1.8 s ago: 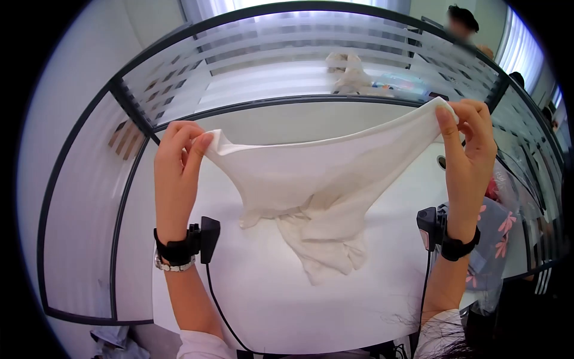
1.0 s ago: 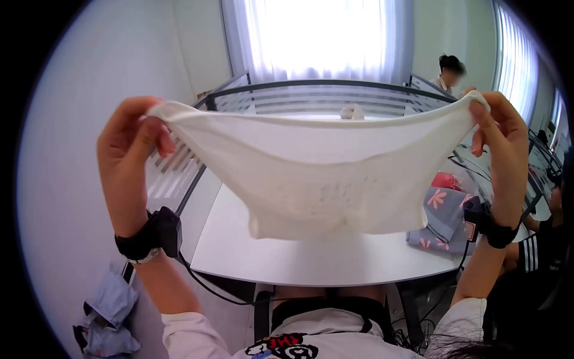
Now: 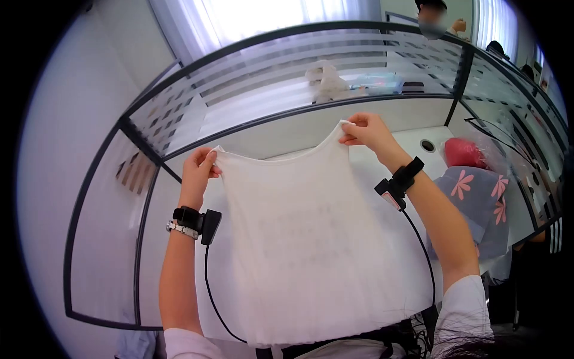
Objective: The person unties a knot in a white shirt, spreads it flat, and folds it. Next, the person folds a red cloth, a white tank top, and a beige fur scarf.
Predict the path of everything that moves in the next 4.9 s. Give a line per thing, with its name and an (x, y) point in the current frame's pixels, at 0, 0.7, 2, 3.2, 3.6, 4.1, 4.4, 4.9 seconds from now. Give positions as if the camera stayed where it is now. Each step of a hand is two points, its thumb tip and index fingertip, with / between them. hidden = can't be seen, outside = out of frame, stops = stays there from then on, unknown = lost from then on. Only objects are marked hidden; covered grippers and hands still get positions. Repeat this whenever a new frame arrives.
white tank top: (309, 247) (307, 238) (314, 262) (317, 267) (320, 268) (317, 281) (319, 295) (324, 312)
left hand: (215, 148)/(218, 152) (237, 164)/(237, 154) (222, 232)/(222, 224) (244, 341)/(255, 330) (243, 330)/(251, 320) outside/(252, 358) outside outside
right hand: (343, 121)/(344, 126) (343, 145)/(341, 132) (386, 206)/(386, 191) (422, 306)/(417, 295) (428, 301)/(424, 284) (413, 328)/(409, 327) (431, 339)/(434, 333) (460, 356)/(457, 353)

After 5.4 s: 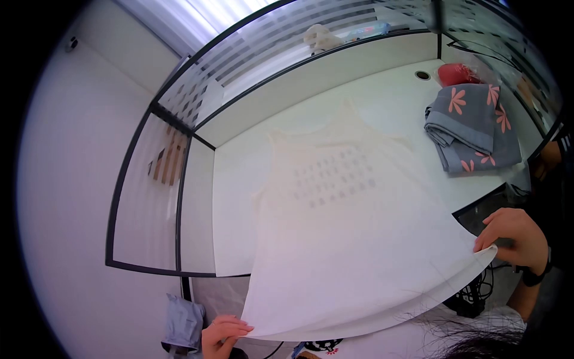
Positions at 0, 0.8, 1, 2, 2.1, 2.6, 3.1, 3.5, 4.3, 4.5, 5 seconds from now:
white tank top: (350, 229) (354, 245) (363, 256) (342, 195) (336, 184) (332, 188) (330, 189) (330, 189) (332, 196) (332, 195) (329, 188)
left hand: (241, 331)/(243, 330) (242, 348)/(241, 350) outside (196, 208)/(195, 207) (204, 188)/(205, 185) (247, 162)/(248, 163) (238, 170)/(241, 165) (320, 251)/(325, 233) (349, 242)/(349, 228) (351, 240)/(351, 227) (331, 246)/(333, 230)
right hand: (487, 253)/(483, 246) (496, 267)/(489, 265) (504, 279)/(497, 277) (428, 110)/(425, 109) (411, 99)/(411, 99) (389, 105)/(391, 106) (375, 100)/(372, 100) (366, 175)/(362, 167) (325, 154)/(331, 141) (327, 157)/(331, 141) (328, 149)/(335, 142)

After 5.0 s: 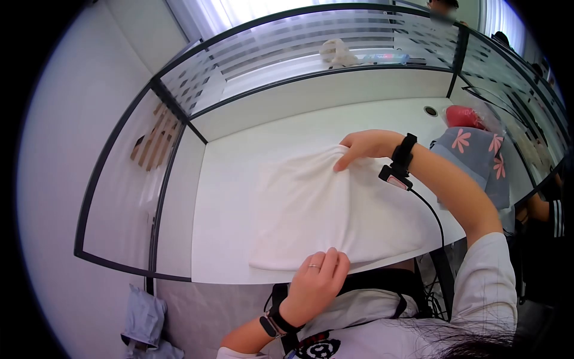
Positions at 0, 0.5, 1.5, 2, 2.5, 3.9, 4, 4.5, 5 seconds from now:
white tank top: (334, 208) (371, 208) (336, 192) (338, 193) (345, 194) (344, 195) (344, 192) (347, 198) (342, 181)
left hand: (332, 268)/(338, 252) (276, 296)/(249, 289) (296, 240)/(296, 221) (298, 241)/(300, 233) (293, 253)/(299, 241) (290, 255)/(301, 241) (277, 230)/(283, 220) (286, 178)/(275, 185) (271, 174)/(269, 179)
right hand: (339, 168)/(343, 162) (421, 148)/(404, 129) (403, 185)/(400, 172) (404, 206)/(402, 194) (423, 196)/(417, 190) (424, 196)/(413, 186) (416, 182)/(407, 172) (371, 143)/(377, 147) (373, 132)/(377, 136)

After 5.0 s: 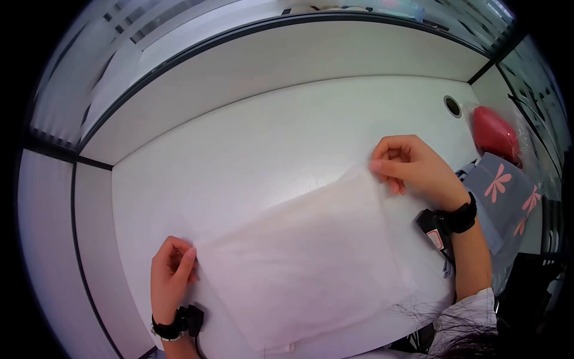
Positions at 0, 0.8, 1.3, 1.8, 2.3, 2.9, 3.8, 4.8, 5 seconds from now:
white tank top: (309, 260) (308, 265) (318, 272) (317, 293) (366, 258) (358, 275) (362, 262) (361, 269) (361, 297)
left hand: (192, 247)/(191, 252) (198, 257)/(192, 253) (204, 266)/(212, 252) (246, 276)/(248, 273) (345, 276)/(340, 271) (321, 237)/(302, 235) (308, 180)/(310, 165) (333, 230)/(326, 216) (305, 297)/(291, 292)
right hand: (373, 163)/(379, 169) (378, 152)/(372, 156) (384, 166)/(372, 169) (312, 323)/(302, 283) (311, 311)/(308, 290) (342, 335)/(338, 325) (443, 256)/(444, 244) (385, 324)/(392, 301) (377, 332)/(384, 312)

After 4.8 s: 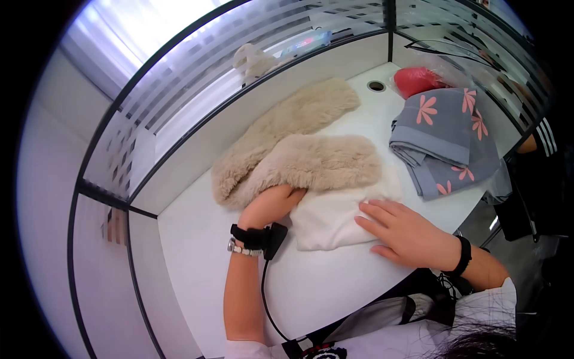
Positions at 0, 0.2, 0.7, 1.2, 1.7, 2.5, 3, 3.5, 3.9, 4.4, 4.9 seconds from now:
white tank top: (339, 215) (353, 241) (375, 251) (373, 265) (376, 273) (428, 269) hidden hidden hidden hidden hidden
beige fur scarf: (283, 144) (283, 144) (283, 144) (283, 144) (283, 144) (283, 144) (283, 144) (283, 144) (283, 144) (290, 153) (282, 166)
left hand: (305, 191)/(303, 189) (302, 244)/(293, 246) (345, 317)/(336, 287) (335, 321)/(344, 308) (339, 270)/(334, 254) (280, 277)/(289, 258) (240, 248)/(252, 237) (249, 239)/(259, 234) (251, 236)/(256, 229) (234, 197)/(228, 179) (206, 193)/(196, 189)
right hand: (376, 250)/(361, 220) (379, 267)/(369, 239) (388, 302)/(382, 264) (388, 304)/(368, 298) (408, 281)/(400, 251) (456, 251)/(449, 230) unknown

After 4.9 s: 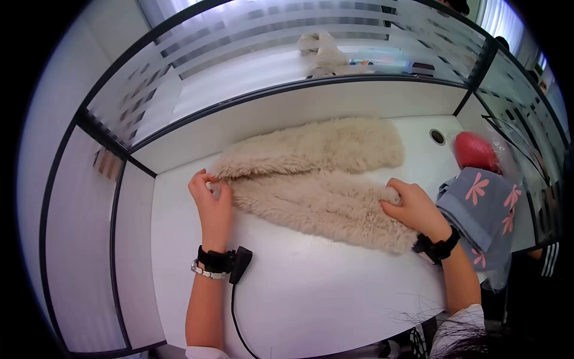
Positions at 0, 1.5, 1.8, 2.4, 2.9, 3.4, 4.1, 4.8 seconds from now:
beige fur scarf: (314, 177) (318, 181) (321, 178) (320, 198) (326, 200) (320, 213) (329, 219) (323, 220)
left hand: (225, 180)/(214, 170) (258, 209)/(259, 194) (236, 210)/(232, 170) (225, 204)/(222, 183) (237, 189)/(227, 180) (230, 196)/(228, 185) (233, 189)/(230, 197) (230, 184)/(226, 181)
right hand: (382, 203)/(389, 191) (386, 143)/(385, 141) (372, 132)/(376, 136) (413, 220)/(411, 217) (414, 202)/(421, 217) (415, 198)/(421, 185) (434, 201)/(424, 181) (419, 205)/(423, 195)

